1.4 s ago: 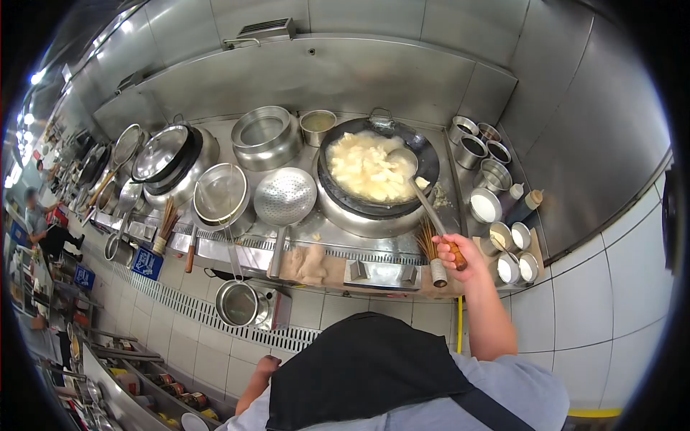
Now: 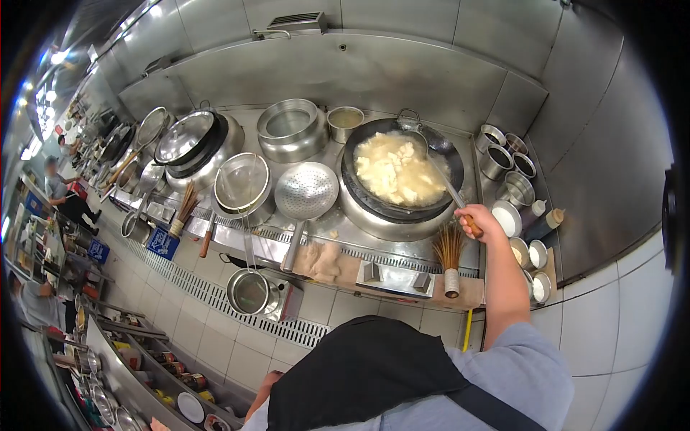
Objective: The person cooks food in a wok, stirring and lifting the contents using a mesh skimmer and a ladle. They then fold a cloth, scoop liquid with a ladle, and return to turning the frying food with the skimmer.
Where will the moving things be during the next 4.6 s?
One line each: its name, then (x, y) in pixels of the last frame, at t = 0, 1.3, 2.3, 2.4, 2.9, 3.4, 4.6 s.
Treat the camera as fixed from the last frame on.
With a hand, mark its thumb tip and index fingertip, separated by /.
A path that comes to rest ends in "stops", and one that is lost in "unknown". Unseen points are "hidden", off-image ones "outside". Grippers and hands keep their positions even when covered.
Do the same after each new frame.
long steel ladle with wooden handle: (440, 175) (436, 166) (445, 188) (448, 185) (448, 196) (450, 186) (443, 192)
left hand: (287, 376)/(284, 376) (286, 367)/(283, 367) (284, 356)/(282, 356) (287, 353)/(285, 353) (285, 373)/(283, 373) (287, 359)/(284, 361) (283, 372)/(280, 373)
right hand: (461, 210)/(460, 215) (453, 208)/(443, 209) (464, 250)/(465, 250) (459, 243)/(459, 243) (464, 227)/(452, 227) (464, 213)/(453, 212) (462, 254)/(461, 251)

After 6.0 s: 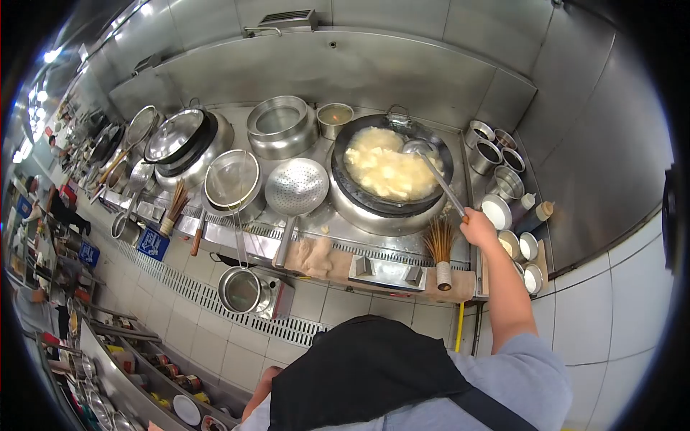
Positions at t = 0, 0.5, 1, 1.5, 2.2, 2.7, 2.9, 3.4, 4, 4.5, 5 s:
long steel ladle with wooden handle: (439, 179) (469, 181) (440, 174) (425, 157) (426, 155) (411, 175) (402, 183) (474, 198) (464, 253) stops
left hand: (283, 373)/(281, 373) (282, 364)/(280, 364) (284, 357)/(281, 357) (280, 377)/(278, 379) (282, 358)/(280, 363) (282, 371)/(280, 371) (283, 367)/(281, 368) (276, 363)/(274, 365) (277, 336)/(274, 342) (277, 358)/(276, 360) (297, 338)/(292, 342)
right hand: (464, 224)/(467, 212) (502, 246)/(498, 233) (455, 221)/(454, 219) (437, 190)/(438, 192) (434, 199)/(436, 202) (422, 229)/(423, 227) (422, 231)/(419, 229) (465, 252)/(466, 248) (458, 301)/(466, 291) (437, 278)/(438, 273) (407, 259)/(405, 253)

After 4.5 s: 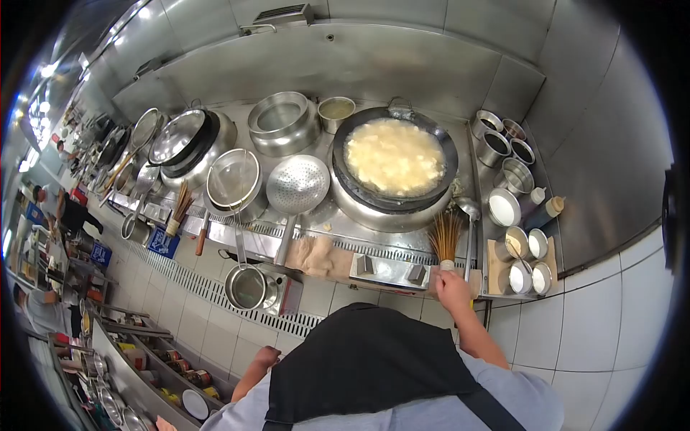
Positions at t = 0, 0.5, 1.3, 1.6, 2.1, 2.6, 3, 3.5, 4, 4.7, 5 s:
beige cloth: (313, 254) (313, 254) (369, 272) (365, 283) (340, 295) (290, 333) (278, 338) (256, 317) (277, 306) (261, 294) (243, 294)
left hand: (280, 356)/(279, 357) (299, 336)/(295, 340) (350, 265)/(357, 257) (350, 282)/(351, 270) (302, 296)/(300, 288) (281, 340)/(285, 324) (266, 345)/(270, 333) (213, 350)/(220, 337) (260, 341)/(250, 328) (212, 340)/(216, 320) (204, 338)/(209, 318)
right hand: (439, 278)/(440, 273) (406, 259)/(404, 253) (412, 265)/(409, 238) (369, 276)/(367, 262) (344, 270)/(341, 269) (283, 320)/(279, 317) (274, 323)/(272, 321) (293, 231)/(297, 227) (228, 231)/(255, 223) (257, 193)/(272, 188) (258, 202)/(278, 195)

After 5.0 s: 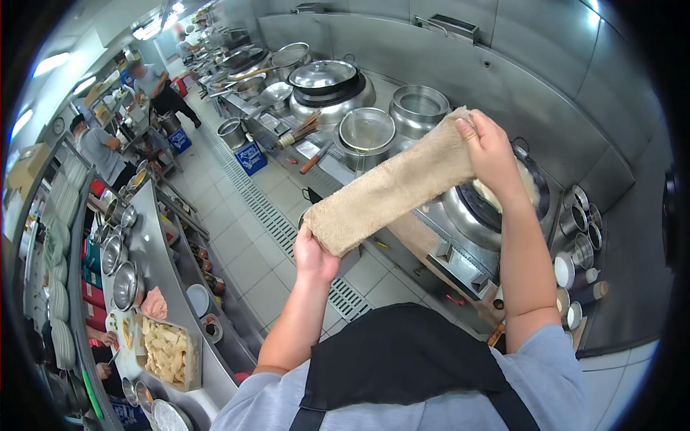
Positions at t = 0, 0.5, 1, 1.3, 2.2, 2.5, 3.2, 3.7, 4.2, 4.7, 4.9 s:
beige cloth: (392, 187) (374, 184) (364, 198) (352, 176) (381, 255) (384, 239) (380, 252) (410, 257) (456, 247) (478, 229) (448, 217)
left hand: (313, 215)/(331, 201) (295, 164)/(294, 151) (402, 144)/(409, 127) (356, 94)/(360, 72) (321, 244)/(328, 241) (361, 238)/(367, 231) (361, 233)/(368, 233) (411, 248)/(409, 246) (481, 228)/(473, 236) (493, 213)/(487, 221) (464, 204)/(468, 212)
right hand: (461, 123)/(468, 131) (451, 175)/(450, 168) (373, 195)/(369, 168) (391, 232)/(379, 212) (444, 241)/(436, 239) (416, 231)/(417, 224) (410, 244)/(401, 246) (437, 243)/(427, 245) (503, 249)/(505, 237) (515, 311)/(512, 309) (518, 315)/(516, 315)

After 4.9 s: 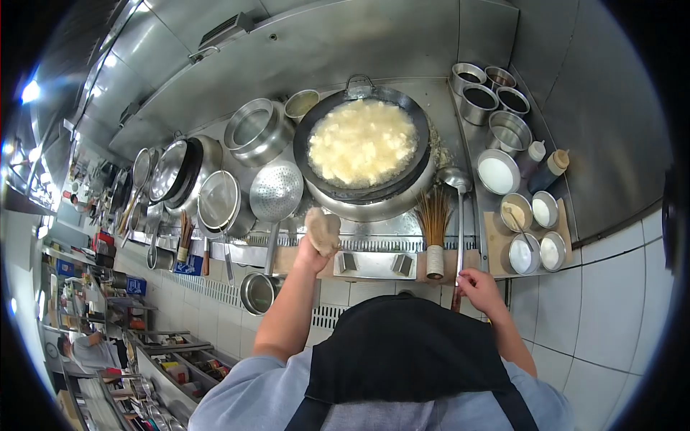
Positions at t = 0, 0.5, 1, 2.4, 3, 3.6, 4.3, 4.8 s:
long steel ladle with wooden handle: (460, 231) (459, 227) (468, 219) (206, 79) (219, 82) (249, 119) (250, 94) (374, 57)
beige cloth: (323, 231) (353, 201) (358, 200) (307, 258) stops
steel swivel faucet: (206, 50) (206, 50) (206, 50) (193, 61) stops
left hand: (318, 218)/(331, 218) (342, 183)/(353, 187) (339, 186)/(350, 194) (274, 267)/(271, 258) (260, 324)/(262, 324) (293, 368)/(293, 371) unknown
right hand: (458, 281)/(458, 277) (452, 287)/(464, 267) (453, 295)/(457, 296) (207, 106)/(210, 109) (220, 112)/(226, 111) (251, 135)/(254, 139) (239, 83)/(240, 83) (362, 47)/(369, 45)

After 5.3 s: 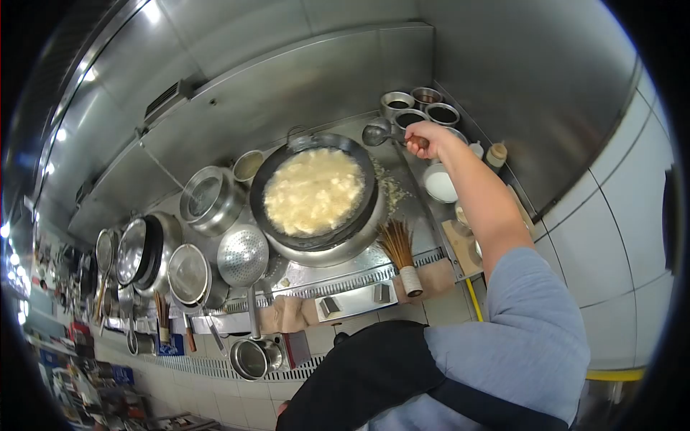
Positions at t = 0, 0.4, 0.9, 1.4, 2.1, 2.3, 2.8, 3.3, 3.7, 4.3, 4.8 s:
long steel ladle with wooden handle: (397, 138) (428, 150) (422, 149) (431, 161) (222, 161) (194, 192) (180, 204) (217, 141) (316, 106) (415, 146) (443, 175)
right hand: (406, 137)/(412, 137) (441, 154)/(444, 156) (438, 159)/(442, 161) (453, 188)/(454, 191) (241, 174)/(245, 176) (205, 205)/(208, 206) (182, 199)/(187, 197) (212, 127)/(215, 127) (316, 97)/(323, 95) (426, 147)/(431, 148) (463, 188)/(465, 192)

